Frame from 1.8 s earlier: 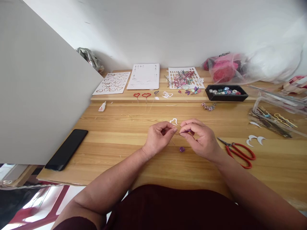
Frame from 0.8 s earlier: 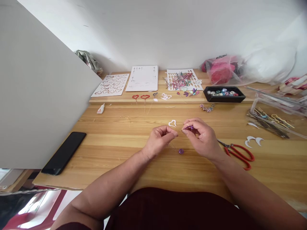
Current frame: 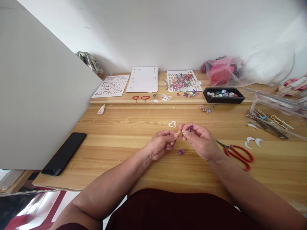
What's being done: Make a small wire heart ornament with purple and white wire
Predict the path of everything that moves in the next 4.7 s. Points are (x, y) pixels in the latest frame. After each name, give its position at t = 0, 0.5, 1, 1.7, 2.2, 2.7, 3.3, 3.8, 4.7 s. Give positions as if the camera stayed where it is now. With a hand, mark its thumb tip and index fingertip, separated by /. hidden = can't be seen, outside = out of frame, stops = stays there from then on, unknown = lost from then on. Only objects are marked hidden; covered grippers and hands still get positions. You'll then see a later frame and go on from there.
left hand: (180, 135)/(176, 139) (184, 138)/(177, 142) (182, 138)/(180, 137) (181, 134)/(176, 139) (183, 138)/(177, 135) (177, 135)/(175, 137) (175, 129)/(175, 134) (177, 137)/(178, 134) (174, 133)/(176, 129)

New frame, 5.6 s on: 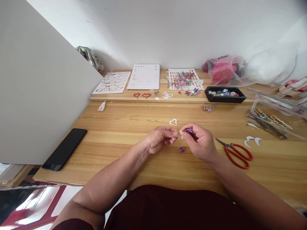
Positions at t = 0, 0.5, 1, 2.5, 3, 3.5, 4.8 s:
purple wire heart: (188, 130) (189, 128) (186, 129) (188, 131) (189, 130) (185, 125) (182, 122)
red-handled scissors: (236, 152) (236, 152) (236, 152) (236, 152) (236, 152) (234, 151) (224, 172)
left hand: (180, 135)/(174, 138) (180, 133)/(178, 132) (179, 135)/(175, 135) (182, 136)/(177, 135) (184, 135)/(179, 135) (181, 130)/(176, 129) (176, 124)/(173, 125)
right hand: (181, 133)/(181, 133) (182, 130)/(182, 132) (180, 133)/(180, 132) (183, 132)/(182, 131) (187, 134)/(186, 131) (238, 156)/(241, 156) (219, 172)/(231, 177)

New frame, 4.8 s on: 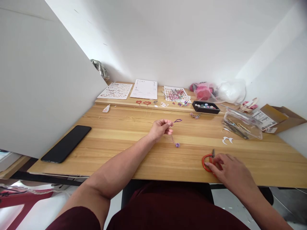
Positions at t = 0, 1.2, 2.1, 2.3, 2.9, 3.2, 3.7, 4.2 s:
red-handled scissors: (210, 161) (185, 139) (187, 137) (187, 138) (192, 140) (211, 138) (212, 137) (214, 136)
right hand: (207, 162)/(215, 165) (183, 137)/(181, 145) (187, 131)/(181, 144) (187, 131)/(181, 143) (187, 142)/(190, 144) (208, 138)/(213, 144) (191, 125)/(190, 123) (175, 121)/(178, 126)

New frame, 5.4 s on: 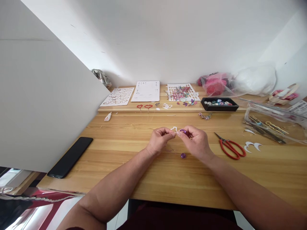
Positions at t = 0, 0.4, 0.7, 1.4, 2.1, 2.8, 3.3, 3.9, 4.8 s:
purple wire heart: (184, 132) (184, 130) (193, 122) (179, 126) (175, 135) (176, 131) (179, 138) (180, 137) (177, 131)
left hand: (178, 133)/(174, 135) (177, 134)/(173, 138) (174, 131)/(170, 133) (175, 130)/(172, 133) (174, 128)/(172, 133) (180, 135)/(175, 138) (182, 141)/(176, 142) (184, 140)/(176, 142) (181, 136)/(173, 139)
right hand: (178, 131)/(181, 136) (178, 131)/(183, 136) (186, 122)/(189, 127) (182, 128)/(180, 127) (177, 134)/(180, 139) (177, 131)/(182, 137) (176, 133)/(180, 138) (179, 129)/(181, 135) (179, 128)/(181, 134)

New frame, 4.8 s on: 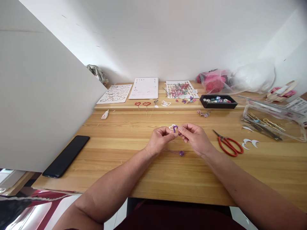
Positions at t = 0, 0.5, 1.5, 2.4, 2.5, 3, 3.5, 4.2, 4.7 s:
purple wire heart: (176, 129) (178, 136) (172, 129) (175, 126) (175, 127) (178, 133) (178, 131) (178, 132) (177, 134)
left hand: (180, 134)/(172, 137) (179, 133)/(176, 135) (170, 123)/(169, 131) (174, 128)/(171, 134) (174, 130)/(171, 134) (178, 134)/(175, 137) (180, 137)/(176, 139) (179, 138)/(174, 140) (181, 139)/(175, 140)
right hand: (178, 126)/(180, 132) (175, 130)/(177, 134) (176, 129)/(179, 134) (175, 130)/(178, 133) (175, 129)/(176, 132) (176, 130)/(177, 131) (175, 130)/(177, 133) (173, 134)/(176, 136) (176, 130)/(178, 133)

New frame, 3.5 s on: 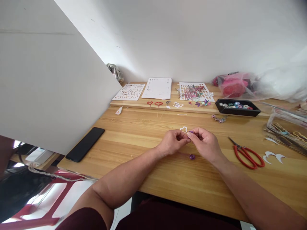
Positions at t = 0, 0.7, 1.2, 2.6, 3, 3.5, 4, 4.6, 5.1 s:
purple wire heart: (190, 134) (190, 134) (189, 137) (187, 129) (189, 127) (187, 126) (190, 126) (191, 128) (189, 126)
left hand: (192, 139)/(187, 141) (190, 141)/(185, 142) (193, 142)/(186, 142) (185, 126)/(184, 133) (190, 136)/(186, 136) (189, 135)/(185, 135) (189, 133)/(184, 134) (192, 135)/(186, 137) (191, 133)/(186, 136)
right hand: (187, 132)/(188, 135) (185, 136)/(187, 138) (188, 132)/(190, 136) (191, 129)/(193, 133) (193, 128)/(194, 132) (191, 129)/(191, 131) (190, 131)/(190, 132) (190, 130)/(191, 132) (189, 134)/(186, 129)

